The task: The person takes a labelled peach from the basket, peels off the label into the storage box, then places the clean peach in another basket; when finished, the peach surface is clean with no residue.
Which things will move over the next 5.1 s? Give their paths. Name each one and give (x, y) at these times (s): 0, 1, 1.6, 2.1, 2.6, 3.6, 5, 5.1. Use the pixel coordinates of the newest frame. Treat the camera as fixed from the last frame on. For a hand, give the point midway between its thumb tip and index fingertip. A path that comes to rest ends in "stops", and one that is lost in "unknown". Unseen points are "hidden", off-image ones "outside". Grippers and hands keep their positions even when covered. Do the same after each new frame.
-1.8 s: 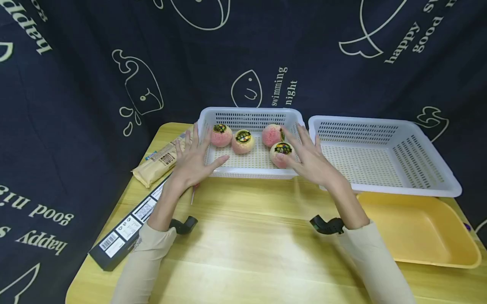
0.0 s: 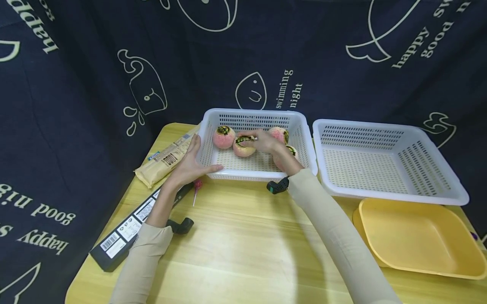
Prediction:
pink and yellow peach: (244, 146) (275, 206) (279, 214) stops
black and gold sticker: (245, 140) (279, 204) (282, 210) (283, 209) (284, 207) (323, 201) (377, 231) (377, 231)
right hand: (242, 140) (277, 201) (280, 208) (285, 199) (289, 199) (333, 197) unknown

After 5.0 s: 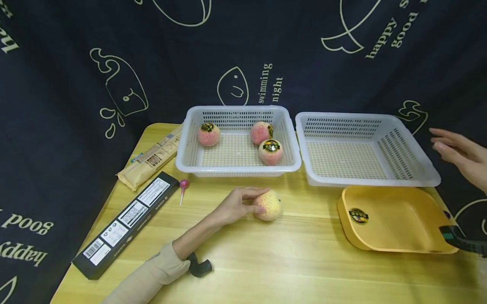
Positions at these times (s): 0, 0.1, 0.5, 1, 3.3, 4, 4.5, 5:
pink and yellow peach: (267, 205) (267, 205) (271, 206) (343, 152) (339, 171) stops
black and gold sticker: (271, 146) (271, 146) (271, 146) (271, 146) (271, 146) (271, 146) (264, 149) (260, 149)
left hand: (271, 200) (271, 200) (278, 199) (347, 148) (194, 147) (194, 147) unknown

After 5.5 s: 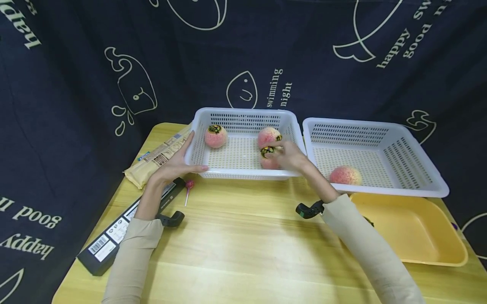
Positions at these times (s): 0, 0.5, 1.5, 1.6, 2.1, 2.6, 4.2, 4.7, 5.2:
pink and yellow peach: (272, 158) (277, 184) (278, 220) (277, 220) (278, 219) (278, 219) (278, 219) (295, 211) (332, 152)
black and gold sticker: (268, 152) (278, 178) (280, 213) (281, 213) (281, 211) (295, 209) (383, 225) stops
left hand: (202, 148) (202, 148) (255, 185) (274, 206) (281, 214) (280, 215) (280, 216) (296, 204) (336, 148)
right hand: (269, 151) (280, 178) (285, 210) (286, 210) (286, 211) (305, 207) (452, 157) (436, 161) (438, 164)

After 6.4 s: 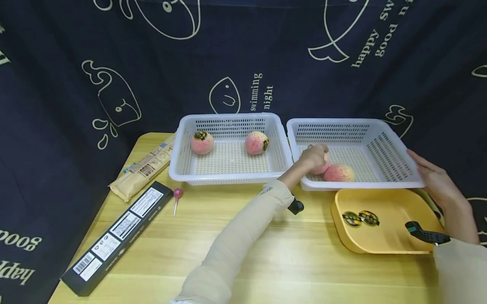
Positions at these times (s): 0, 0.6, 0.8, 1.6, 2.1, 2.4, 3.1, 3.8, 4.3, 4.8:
pink and yellow peach: (256, 143) (256, 143) (256, 143) (256, 143) (256, 143) (256, 143) (251, 143) (246, 133) (261, 216) (267, 219)
black and gold sticker: (266, 145) (266, 145) (266, 145) (266, 145) (266, 145) (266, 145) (257, 148) (252, 139) (268, 218) (267, 219)
left hand: (330, 155) (308, 143) (283, 140) (184, 154) stops

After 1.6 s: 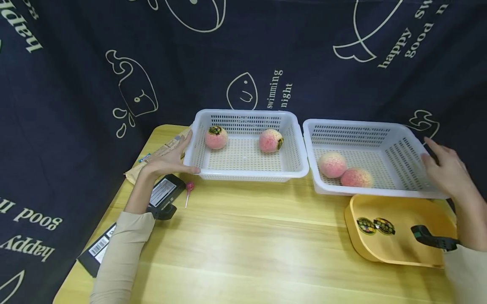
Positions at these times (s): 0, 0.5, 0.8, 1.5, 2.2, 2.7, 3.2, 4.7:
pink and yellow peach: (271, 141) (271, 141) (271, 141) (266, 141) (263, 132) (274, 217) (279, 220) (284, 218)
black and gold sticker: (280, 144) (280, 144) (280, 144) (271, 147) (268, 138) (281, 219) (279, 220) (286, 210)
left hand: (199, 149) (200, 151) (200, 151) (200, 150) (200, 150) (200, 150) (200, 150) (289, 209)

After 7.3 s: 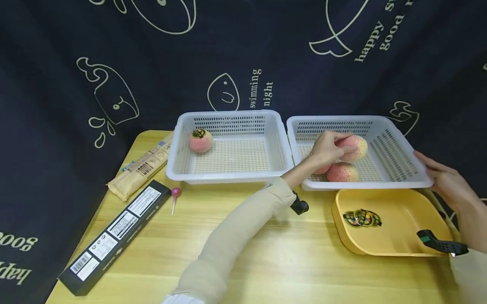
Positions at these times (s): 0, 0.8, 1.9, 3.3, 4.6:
pink and yellow peach: (352, 149) (334, 153) stops
pink and yellow peach: (201, 141) (201, 141) (201, 141) (199, 141) (257, 219)
black and gold sticker: (199, 133) (199, 133) (199, 133) (198, 134) (256, 211)
left hand: (359, 142) (337, 146) (187, 151) (186, 152) (185, 154)
right hand: (424, 157) (426, 158) (428, 153) (201, 133) (261, 210)

